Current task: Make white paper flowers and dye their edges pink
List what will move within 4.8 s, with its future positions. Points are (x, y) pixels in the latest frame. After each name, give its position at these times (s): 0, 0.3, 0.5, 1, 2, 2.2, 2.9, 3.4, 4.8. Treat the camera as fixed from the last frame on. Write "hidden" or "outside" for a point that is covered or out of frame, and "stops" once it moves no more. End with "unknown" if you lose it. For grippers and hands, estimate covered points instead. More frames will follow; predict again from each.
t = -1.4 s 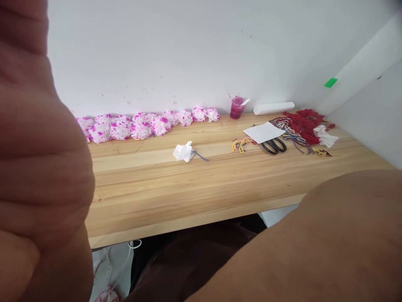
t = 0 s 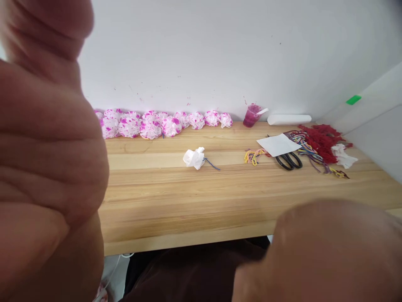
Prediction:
white paper flower with blue string: (195, 158) (195, 158) (195, 158) (199, 158) (207, 153) (206, 154) (205, 159) stops

